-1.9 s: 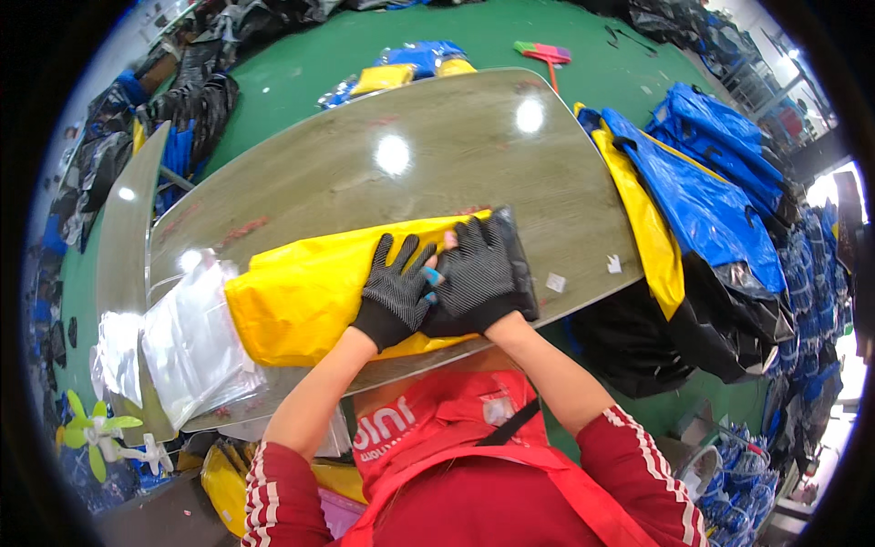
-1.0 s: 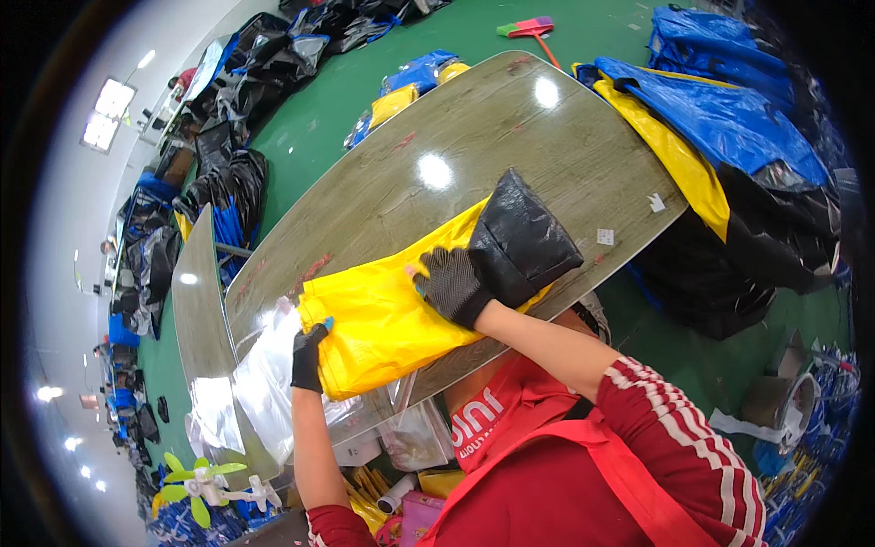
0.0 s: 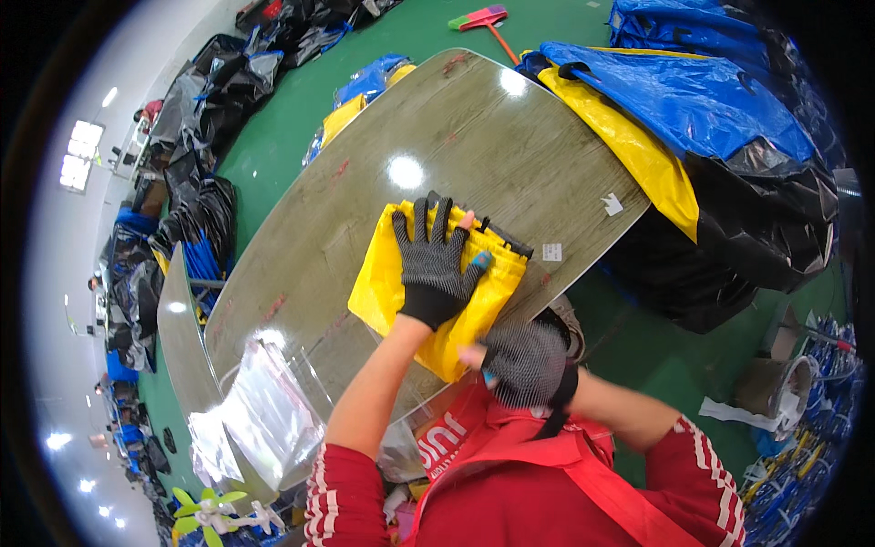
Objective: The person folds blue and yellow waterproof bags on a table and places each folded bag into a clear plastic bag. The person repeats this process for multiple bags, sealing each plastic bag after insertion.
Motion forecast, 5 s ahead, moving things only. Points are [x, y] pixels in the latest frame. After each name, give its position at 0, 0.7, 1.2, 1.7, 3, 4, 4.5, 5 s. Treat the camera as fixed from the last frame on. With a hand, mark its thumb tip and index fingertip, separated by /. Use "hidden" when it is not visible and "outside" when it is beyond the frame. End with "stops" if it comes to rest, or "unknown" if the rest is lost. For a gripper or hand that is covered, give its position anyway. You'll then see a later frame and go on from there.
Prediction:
yellow and black waterproof bag: [437, 287] [501, 263] [484, 306] [503, 300] [481, 336] [458, 402] [456, 413] [458, 411]
clear plastic bag: [328, 362] [328, 362] [322, 372] [319, 373] [317, 372] [356, 328] [378, 347] [383, 345]
left hand: [476, 258]/[463, 213] [465, 315]/[455, 292] [421, 356]/[399, 338] [417, 347]/[404, 350] [389, 348]/[385, 339] [396, 386]/[380, 373] [388, 404]/[392, 386] [400, 409]/[400, 395]
right hand: [472, 375]/[465, 344] [561, 272]/[554, 246] [537, 279]/[519, 248] [548, 261]/[533, 244] [517, 321]/[509, 288] [475, 351]/[477, 332] [501, 343]/[498, 331] [499, 356]/[515, 356]

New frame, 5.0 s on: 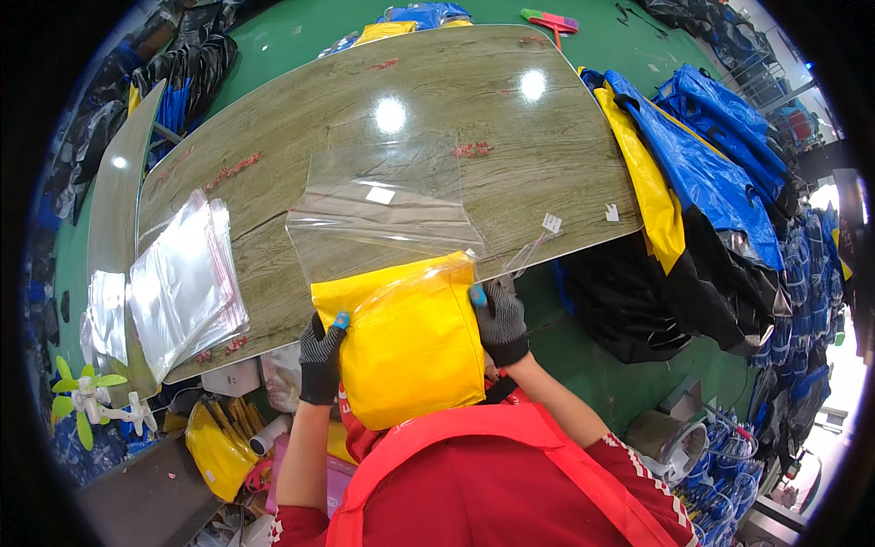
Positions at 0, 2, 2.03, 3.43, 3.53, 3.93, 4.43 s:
yellow and black waterproof bag: [403, 339] [425, 328] [426, 326] [449, 332] [416, 332] [434, 358] [419, 358]
clear plastic bag: [386, 226] [404, 228] [401, 222] [407, 249] [371, 249] [429, 278] [414, 299]
left hand: [341, 318]/[342, 305] [394, 379]/[378, 349] [388, 368]/[373, 343] [421, 304]/[412, 281] [409, 318]/[400, 298] [390, 376]/[385, 348] [329, 362]/[336, 355]
right hand: [468, 296]/[479, 303] [480, 373]/[479, 344] [481, 370]/[483, 341] [478, 351]/[468, 314] [456, 383]/[442, 347] [483, 349]/[478, 311] [469, 355]/[466, 327]

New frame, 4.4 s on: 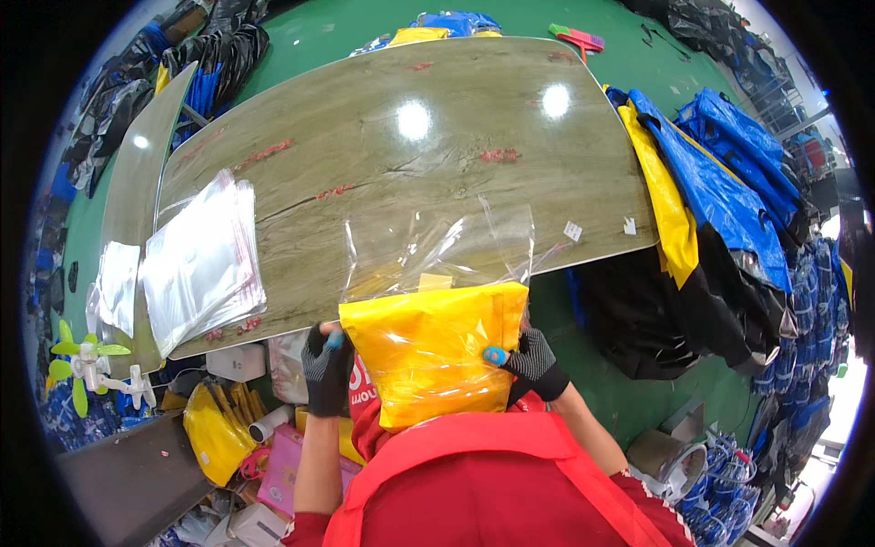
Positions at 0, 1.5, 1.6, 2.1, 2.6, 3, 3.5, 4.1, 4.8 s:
yellow and black waterproof bag: [435, 353] [439, 354] [446, 357] [432, 271] [412, 334] [416, 360] [400, 337] [416, 350] [423, 341]
clear plastic bag: [435, 294] [436, 330] [446, 337] [431, 301] [414, 359] [418, 377] [402, 360] [416, 363] [426, 358]
left hand: [344, 349]/[351, 344] [403, 383]/[407, 354] [399, 393]/[395, 357] [359, 257]/[345, 210] [423, 349]/[412, 281] [423, 355]/[413, 325] [362, 309]/[354, 284] [348, 295]/[341, 284] [381, 310]/[340, 254]
right hand: [486, 352]/[483, 326] [491, 379]/[493, 338] [490, 393]/[497, 346] [498, 216]/[502, 181] [432, 333]/[436, 261] [411, 330]/[431, 296] [443, 315]/[424, 250] [477, 277]/[465, 262] [466, 272]/[486, 223]

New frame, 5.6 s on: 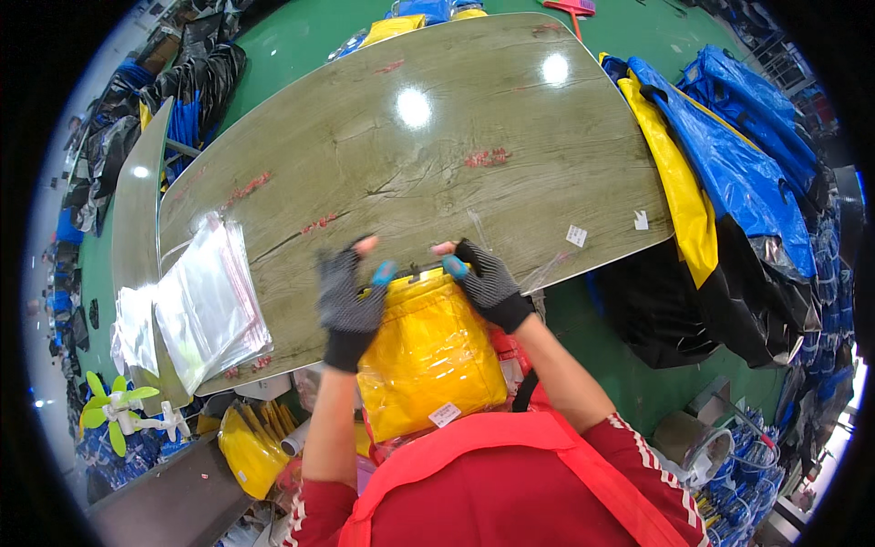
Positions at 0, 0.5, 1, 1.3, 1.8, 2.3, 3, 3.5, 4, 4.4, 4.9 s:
yellow and black waterproof bag: [427, 353] [423, 369] [471, 316] [465, 370] [430, 355] [331, 311] [403, 373] [433, 345] [431, 346] [424, 348] [445, 353]
clear plastic bag: [427, 361] [423, 373] [473, 331] [465, 370] [430, 358] [331, 311] [371, 305] [430, 330] [428, 336] [423, 344] [445, 353]
thin adhesive liner strip: hidden hidden hidden hidden hidden hidden [343, 101] [364, 225] [398, 211] [428, 199] [432, 230]
left hand: [390, 269]/[375, 245] [344, 320]/[343, 321] [349, 274]/[365, 226] [371, 351]/[355, 305] [383, 358]/[344, 308] [207, 350]/[230, 311] [149, 259]/[197, 263] [318, 229]/[348, 229] [309, 258]/[331, 244] [301, 311]/[333, 298] [431, 341]/[413, 291]
right hand: [447, 264]/[440, 254] [467, 276]/[463, 273] [505, 271]/[456, 267] [539, 296]/[508, 259] [480, 322]/[489, 281] [458, 239]/[433, 217] [641, 117]/[593, 118] [350, 234]/[352, 229] [549, 13]/[546, 14] [506, 257]/[479, 244] [466, 326]/[437, 262]

